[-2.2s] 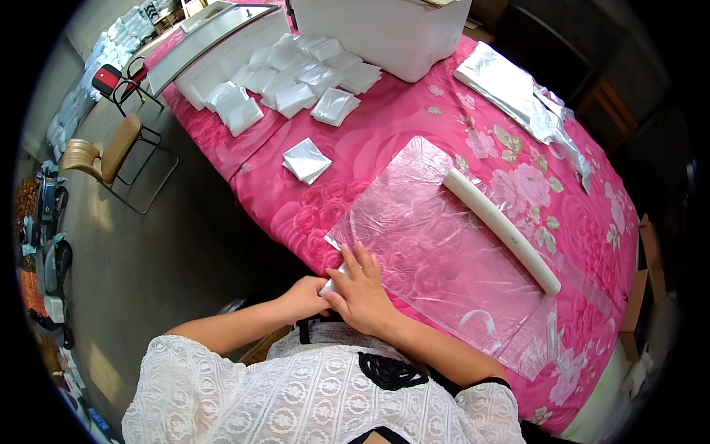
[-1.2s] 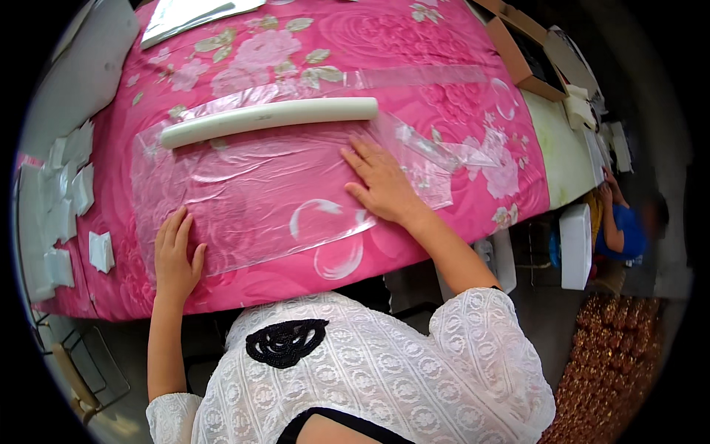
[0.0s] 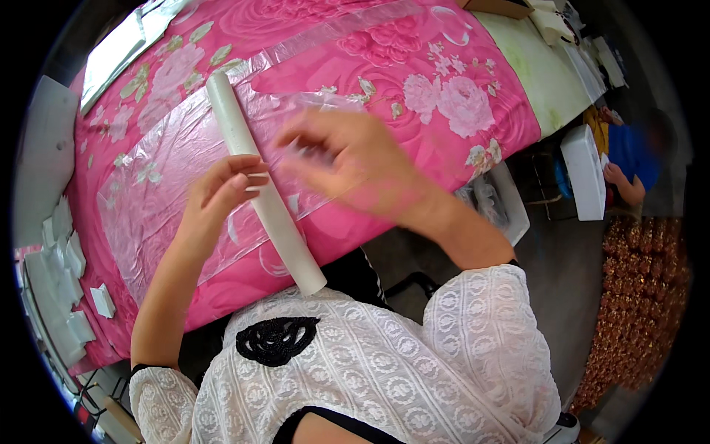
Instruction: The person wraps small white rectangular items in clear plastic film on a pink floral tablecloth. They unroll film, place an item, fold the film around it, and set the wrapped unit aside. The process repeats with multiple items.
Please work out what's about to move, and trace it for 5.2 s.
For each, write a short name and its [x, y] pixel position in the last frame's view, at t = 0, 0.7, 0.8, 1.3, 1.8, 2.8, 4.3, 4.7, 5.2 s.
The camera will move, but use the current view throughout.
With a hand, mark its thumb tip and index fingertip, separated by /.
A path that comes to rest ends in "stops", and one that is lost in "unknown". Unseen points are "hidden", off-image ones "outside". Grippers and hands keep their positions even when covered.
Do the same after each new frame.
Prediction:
white plastic tube: [260, 186] [273, 174] [276, 172] [276, 169] [276, 169] [276, 169] [168, 244] [184, 266] [197, 292]
clear plastic film sheet: [205, 183] [184, 203] [177, 204] [181, 202] [161, 216] [105, 296] [114, 247] [141, 240] [162, 261]
left hand: [239, 193]/[254, 163] [116, 241]/[114, 234] [108, 231]/[104, 220] [261, 178]/[242, 143] [266, 182]/[239, 143] [157, 343]/[146, 329] [181, 347]/[193, 317] [179, 309]/[195, 309] [201, 335]/[212, 335]
right hand: [291, 167]/[284, 151] [307, 266]/[332, 246] [308, 264]/[332, 245] [292, 158]/[303, 173] [117, 162]/[132, 139] [174, 397]/[158, 378] [115, 213]/[123, 213] [141, 229]/[148, 210] [159, 183]/[169, 183]

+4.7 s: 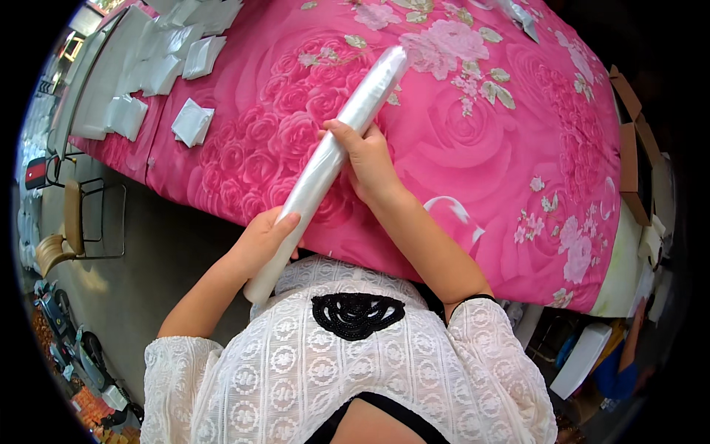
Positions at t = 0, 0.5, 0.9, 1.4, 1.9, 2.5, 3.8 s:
white plastic tube: [318, 178] [306, 207] [311, 218] [354, 196] [377, 163] [394, 169] [447, 111]
clear plastic film sheet: [346, 131] [338, 165] [404, 134] [407, 142] [410, 141] [408, 143] [402, 163]
left hand: [296, 213]/[303, 224] [285, 249]/[286, 254] [268, 278]/[275, 272] [314, 214]/[316, 181] [354, 261]/[380, 202] [376, 286]/[389, 227] [393, 174]/[387, 159]
right hand: [339, 117]/[347, 107] [383, 102]/[384, 109] [464, 81]/[463, 88] [455, 82]/[454, 86] [451, 78]/[451, 80] [418, 187]/[417, 155] [408, 169]/[414, 170]

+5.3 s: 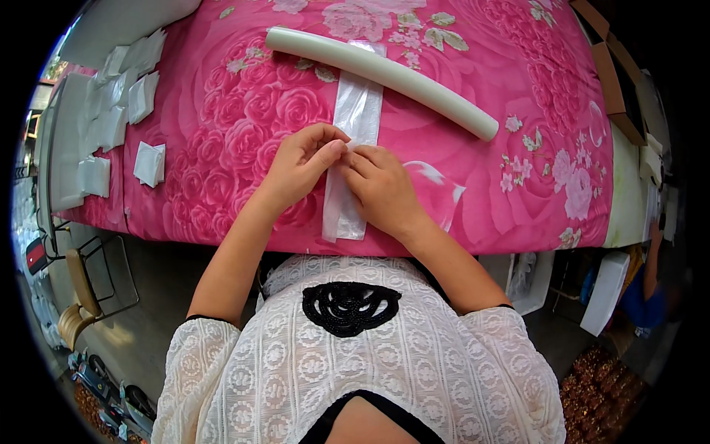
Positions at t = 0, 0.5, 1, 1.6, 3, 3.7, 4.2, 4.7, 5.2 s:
white plastic tube: [388, 72] [390, 73] [343, 138] [364, 67] stops
clear plastic film sheet: [353, 142] [354, 143] [355, 156] [357, 148] [361, 112] [365, 162] [366, 138] [369, 135] [280, 228]
left hand: [341, 150]/[345, 142] [358, 253]/[369, 195] [362, 258]/[373, 204] [338, 234]/[344, 223] [356, 166]/[357, 121] [337, 204]/[354, 173] [366, 165]/[361, 114] [386, 186]/[363, 119] [280, 251]/[293, 248]
right hand: [350, 181]/[345, 169] [420, 100]/[418, 73] [396, 144]/[381, 112] [382, 162]/[352, 144] [382, 137]/[369, 110] [382, 186]/[376, 179] [379, 139]/[383, 157] [378, 137]/[376, 111] [273, 226]/[259, 193]

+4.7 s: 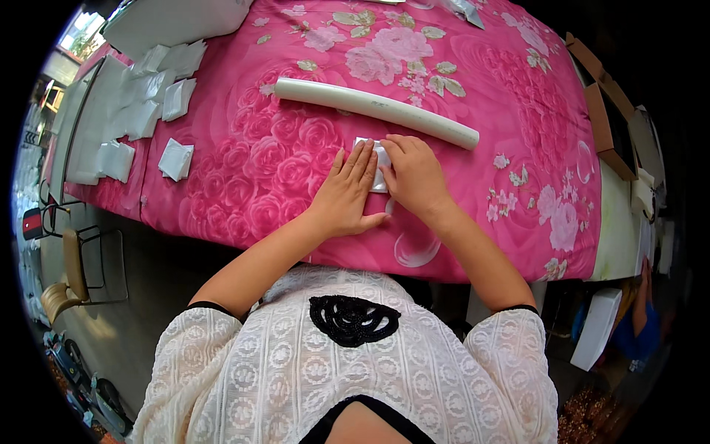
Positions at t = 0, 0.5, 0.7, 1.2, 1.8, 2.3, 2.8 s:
white plastic tube: [380, 107] [380, 107] [380, 107] [380, 107] [380, 107] [380, 107] [387, 124]
clear plastic film sheet: [375, 165] [287, 238] [271, 272] [193, 151] [162, 171] hidden hidden
small stack of folded plastic packets: [175, 159] [175, 159] [175, 159] [175, 159] [146, 163] [130, 150] [130, 150]
left hand: [385, 211]/[371, 151] [282, 259]/[294, 260] [277, 266]/[281, 264] [173, 175]/[180, 175] [153, 160]/[146, 158] [180, 165]/[172, 145] [295, 28]/[300, 11]
right hand: [383, 169]/[383, 146] [281, 235]/[272, 204] [267, 265]/[253, 247] [193, 147]/[197, 134] [165, 172]/[167, 159] [242, 57]/[242, 55] [412, 152]/[413, 127]

